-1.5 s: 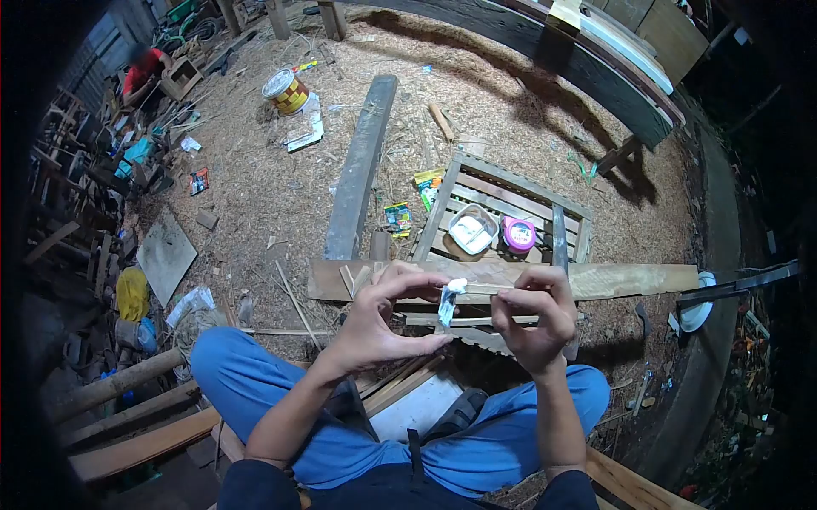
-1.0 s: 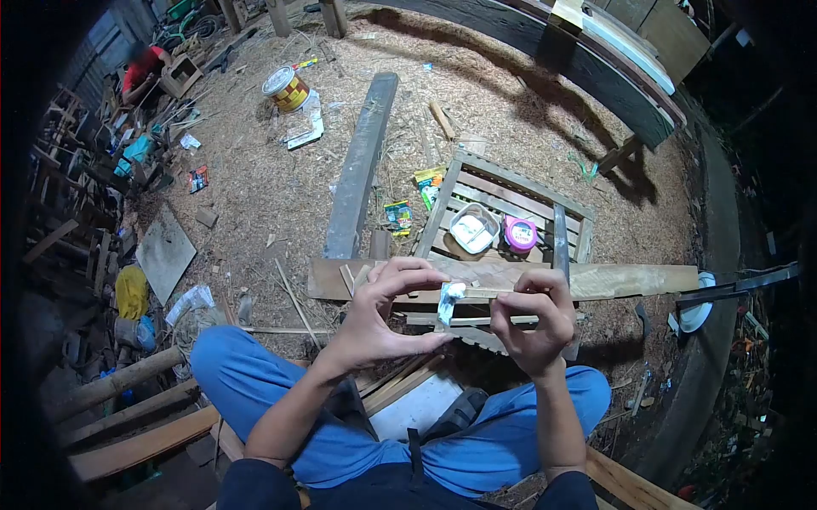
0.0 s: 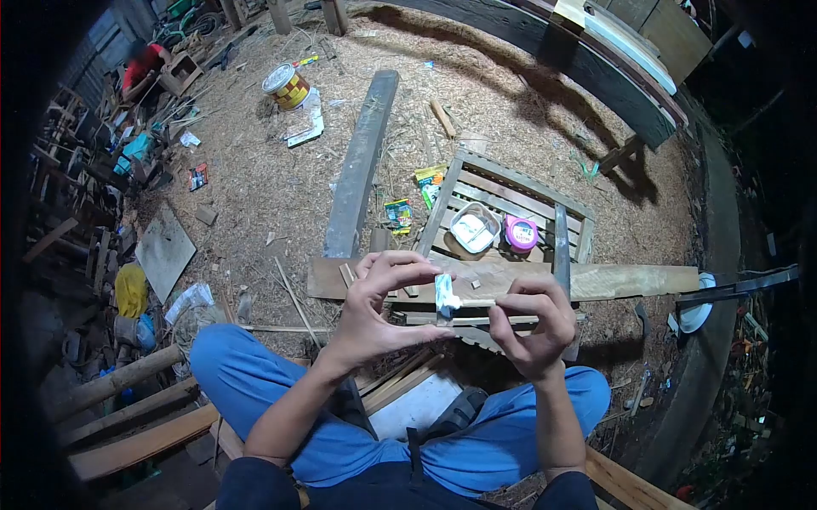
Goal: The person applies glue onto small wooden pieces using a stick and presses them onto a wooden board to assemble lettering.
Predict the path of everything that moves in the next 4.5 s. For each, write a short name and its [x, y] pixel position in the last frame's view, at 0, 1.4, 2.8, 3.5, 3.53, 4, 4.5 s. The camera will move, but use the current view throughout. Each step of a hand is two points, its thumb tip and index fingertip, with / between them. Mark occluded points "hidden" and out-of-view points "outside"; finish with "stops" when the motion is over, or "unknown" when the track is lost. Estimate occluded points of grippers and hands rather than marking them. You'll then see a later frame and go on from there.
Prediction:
left hand: [443, 336]/[436, 272] [445, 329]/[426, 263] [444, 324]/[421, 265] [451, 329]/[440, 273] [452, 329]/[441, 274] [446, 332]/[439, 278] [442, 328]/[427, 271]

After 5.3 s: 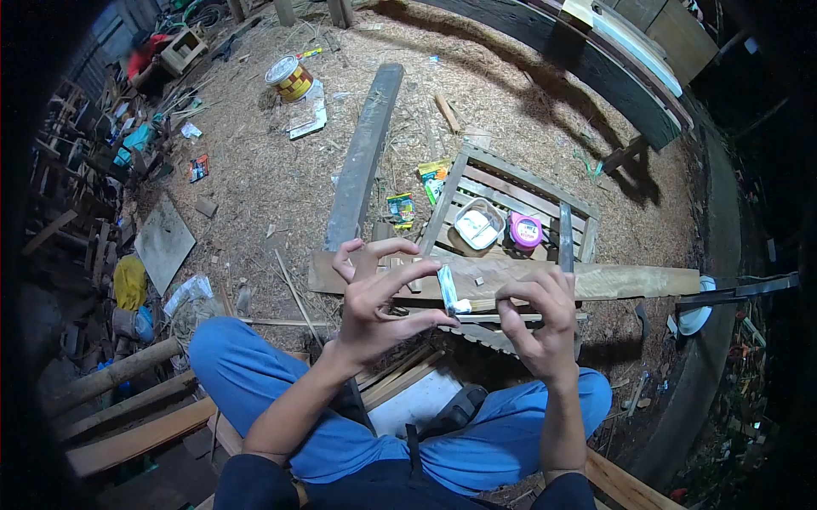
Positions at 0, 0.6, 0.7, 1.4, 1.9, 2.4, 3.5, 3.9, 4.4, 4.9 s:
small rectangular wooden piece: [448, 291] [445, 288] [447, 288] [449, 289] [449, 286] [446, 290] [448, 290] [453, 297] [458, 311] [457, 311]
left hand: [450, 330]/[435, 269] [447, 317]/[434, 263] [447, 319]/[436, 264] [450, 316]/[443, 263] [451, 316]/[438, 261] [448, 324]/[435, 266] [448, 328]/[436, 268] [452, 332]/[446, 270] [454, 349]/[453, 285] [449, 344]/[450, 284]

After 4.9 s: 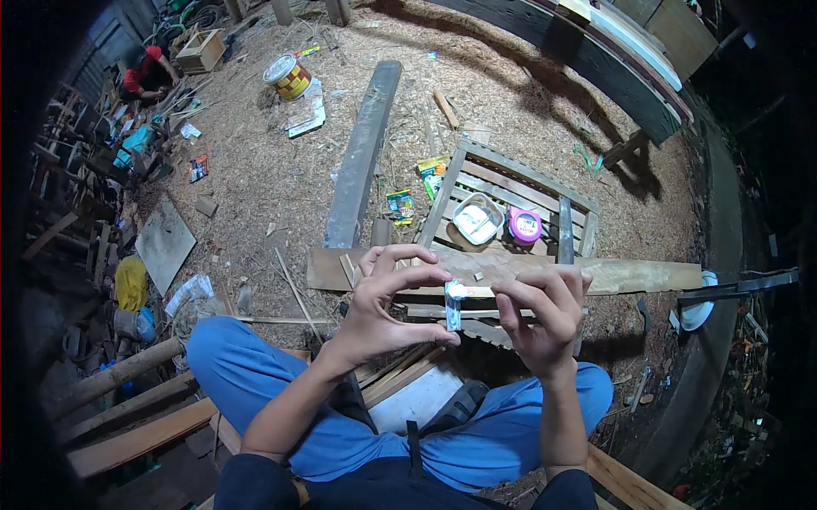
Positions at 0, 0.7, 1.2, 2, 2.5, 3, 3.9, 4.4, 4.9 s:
small rectangular wooden piece: [453, 306] [454, 308] [455, 309] [454, 313] [454, 311] [445, 288] [426, 266] [450, 249] [435, 265]
thin wooden glue stick: [480, 292] [479, 301] [491, 293] [493, 288] [487, 301] [479, 310] [487, 231] [490, 240] [490, 240]
left hand: [446, 339]/[446, 278] [449, 341]/[450, 283] [454, 345]/[451, 283] [448, 354]/[451, 285] [447, 353]/[449, 280] [444, 326]/[433, 262] [433, 289]/[414, 251] [456, 270]/[442, 228] [435, 286]/[428, 245]
right hand: [500, 298]/[499, 290] [500, 305]/[498, 297] [507, 298]/[509, 288] [514, 296]/[513, 285] [511, 301]/[509, 292] [500, 308]/[498, 301] [486, 248]/[486, 240] [499, 252]/[508, 228] [460, 280]/[471, 246]

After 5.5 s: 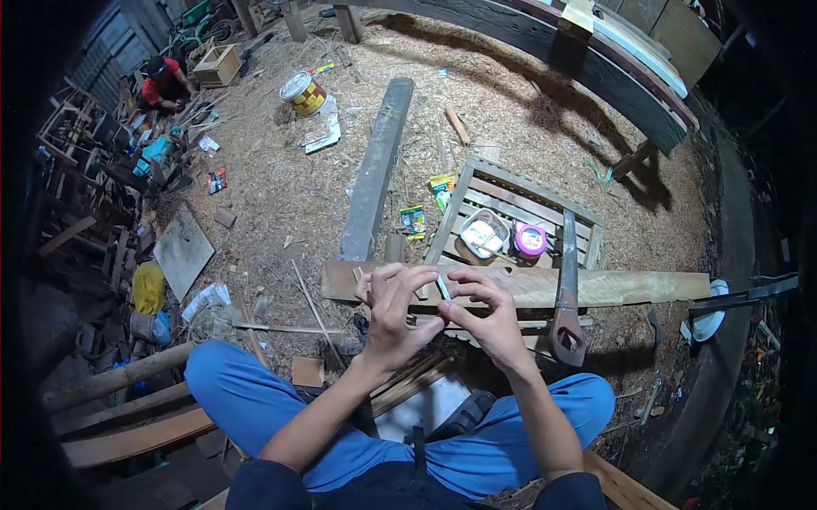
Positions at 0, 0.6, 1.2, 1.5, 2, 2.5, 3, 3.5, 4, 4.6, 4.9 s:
small rectangular wooden piece: [443, 289] [440, 293] [426, 296] [424, 304] [427, 309] [425, 303] [397, 290] [389, 287] [426, 289] [437, 289] [438, 289]
left hand: [438, 318]/[433, 275] [432, 317]/[431, 272] [419, 319]/[420, 273] [419, 327]/[423, 281] [420, 331]/[424, 289] [411, 330]/[416, 284] [380, 309]/[374, 280] [383, 307]/[376, 287] [405, 311]/[399, 289] [422, 316]/[424, 303] [425, 315]/[427, 307]
right hand: [442, 310]/[445, 298] [445, 306]/[429, 296] [440, 320]/[442, 271] [439, 323]/[430, 279] [440, 329]/[430, 288] [434, 323]/[430, 285] [403, 308]/[401, 275] [396, 302]/[394, 272] [431, 303]/[432, 274] [443, 304]/[442, 273] [443, 305]/[442, 276]

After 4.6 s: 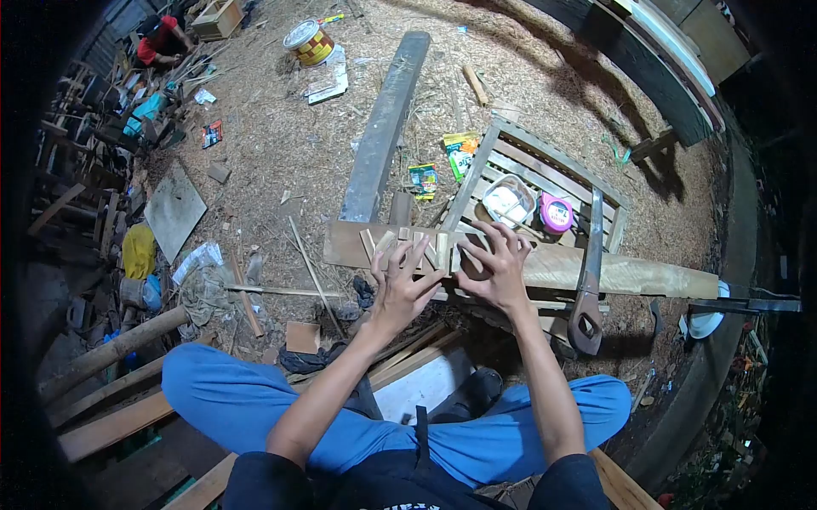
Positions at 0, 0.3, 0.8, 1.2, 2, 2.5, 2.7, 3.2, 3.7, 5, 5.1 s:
left hand: [436, 288]/[440, 274] [440, 288]/[443, 279] [441, 296]/[445, 277] [438, 300]/[446, 278] [435, 302]/[448, 278] [435, 302]/[448, 277] [435, 301]/[448, 277] [443, 298]/[454, 271] [441, 299]/[453, 268] [440, 304]/[451, 269] [440, 306]/[452, 270]

